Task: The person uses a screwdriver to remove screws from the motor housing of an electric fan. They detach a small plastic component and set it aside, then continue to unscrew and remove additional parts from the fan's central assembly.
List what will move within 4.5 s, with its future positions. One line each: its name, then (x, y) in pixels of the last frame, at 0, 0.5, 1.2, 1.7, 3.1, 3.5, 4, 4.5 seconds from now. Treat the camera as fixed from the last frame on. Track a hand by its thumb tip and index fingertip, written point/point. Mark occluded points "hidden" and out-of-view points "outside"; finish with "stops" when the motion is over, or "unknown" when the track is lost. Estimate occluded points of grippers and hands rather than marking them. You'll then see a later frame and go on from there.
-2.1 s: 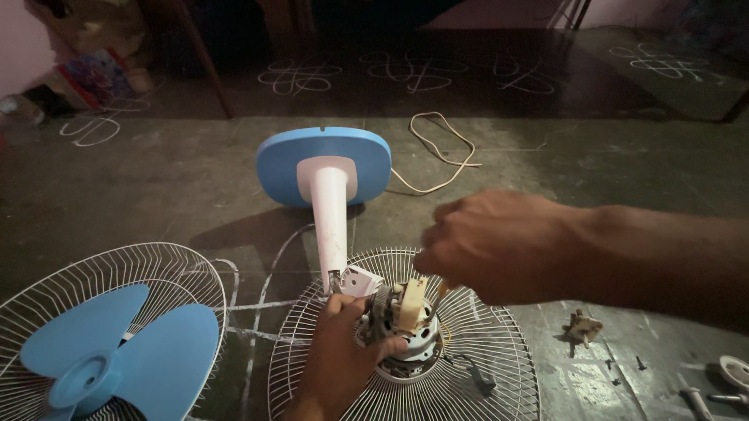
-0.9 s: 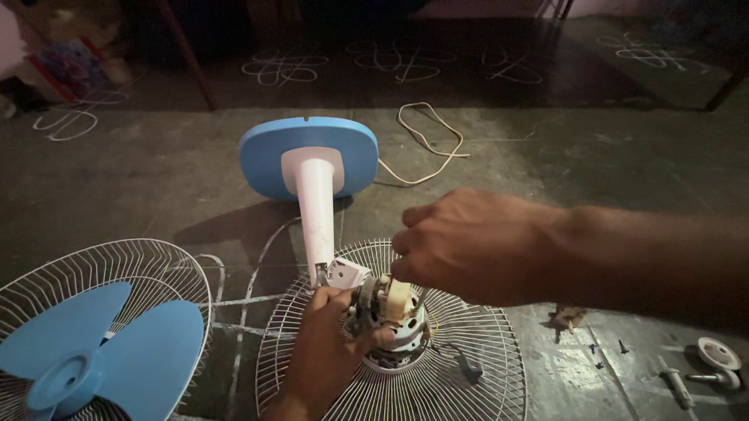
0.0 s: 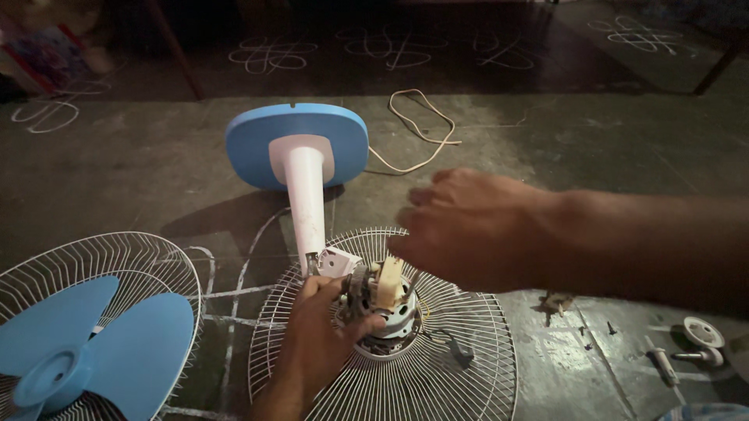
green-handled screwdriver: (415, 278) (418, 269) (412, 268) (410, 267) (403, 290) (403, 285) (418, 253) (423, 249)
right hand: (436, 264)/(418, 247) (418, 246)/(411, 257) (385, 253)/(435, 242) (413, 268)/(424, 258) (409, 286)/(433, 261) (370, 217)/(374, 197) (414, 176)/(425, 189) (412, 229)/(434, 187)

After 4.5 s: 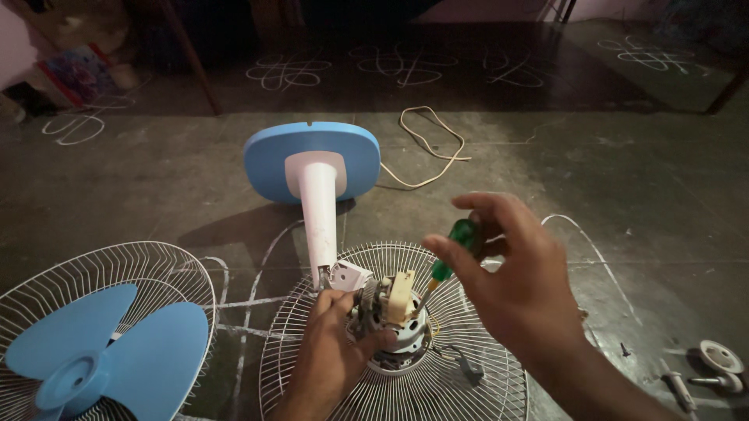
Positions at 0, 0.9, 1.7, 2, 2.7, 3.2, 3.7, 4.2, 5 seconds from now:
green-handled screwdriver: (442, 268) (442, 266) (441, 267) (441, 268) (441, 266) (444, 268) (450, 269) (463, 271) (521, 274)
right hand: (432, 248)/(453, 208) (443, 251)/(455, 216) (447, 245)/(464, 204) (446, 247)/(461, 221) (452, 243)/(457, 218) (448, 249)/(460, 219) (471, 249)/(471, 209) (460, 247)/(477, 214) (500, 249)/(501, 245)

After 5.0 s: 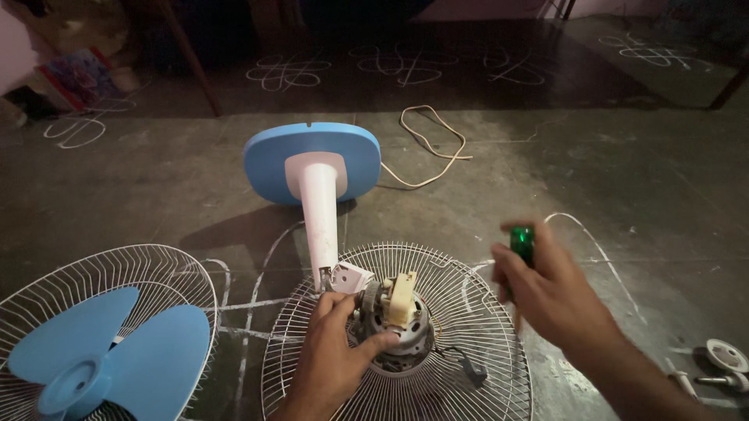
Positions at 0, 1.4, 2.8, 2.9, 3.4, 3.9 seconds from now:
green-handled screwdriver: (520, 272) (555, 374) (568, 365) (567, 363) (564, 370) hidden
left hand: (397, 338)/(368, 293) (569, 390)/(548, 369) (592, 368)/(563, 358) (591, 360)/(560, 349) (487, 339)/(463, 328) (437, 358)/(412, 333)
right hand: (497, 248)/(499, 244) (570, 398)/(571, 391) (570, 374)/(576, 374) (570, 376)/(578, 375) (566, 359)/(579, 357) (469, 313)/(469, 300)

